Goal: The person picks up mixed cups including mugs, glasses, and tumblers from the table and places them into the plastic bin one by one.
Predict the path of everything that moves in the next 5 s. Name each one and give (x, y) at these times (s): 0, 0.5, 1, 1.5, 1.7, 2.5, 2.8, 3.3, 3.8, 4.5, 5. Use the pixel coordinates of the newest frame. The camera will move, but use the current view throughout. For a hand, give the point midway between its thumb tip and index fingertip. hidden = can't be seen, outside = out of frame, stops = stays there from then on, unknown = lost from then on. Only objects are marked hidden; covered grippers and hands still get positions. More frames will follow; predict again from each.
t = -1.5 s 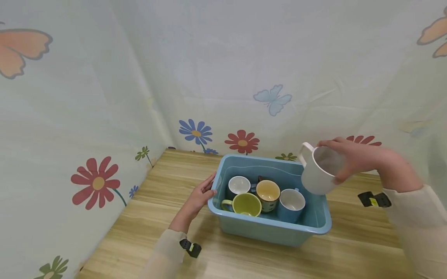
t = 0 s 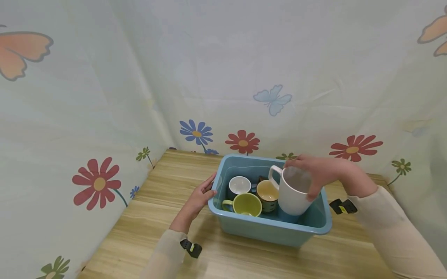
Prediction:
tall white mug: (294, 190) (291, 196) (287, 199) (286, 202) (286, 203) (284, 206) (285, 207) (284, 207) (277, 209) stops
right hand: (288, 183) (283, 189) (279, 192) (278, 196) (277, 198) (276, 204) (277, 206) (277, 207) (271, 209) stops

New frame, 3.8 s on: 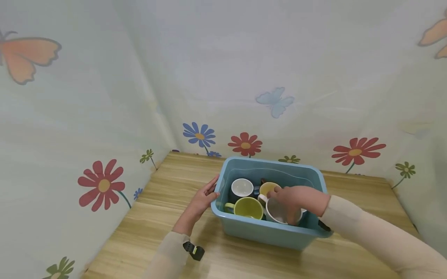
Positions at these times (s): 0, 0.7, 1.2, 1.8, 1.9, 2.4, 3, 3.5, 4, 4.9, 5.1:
right hand: (274, 211) (272, 211) (272, 212) (273, 212) (273, 211) (273, 211) (267, 208) (268, 208) (271, 211) (275, 207) (279, 203)

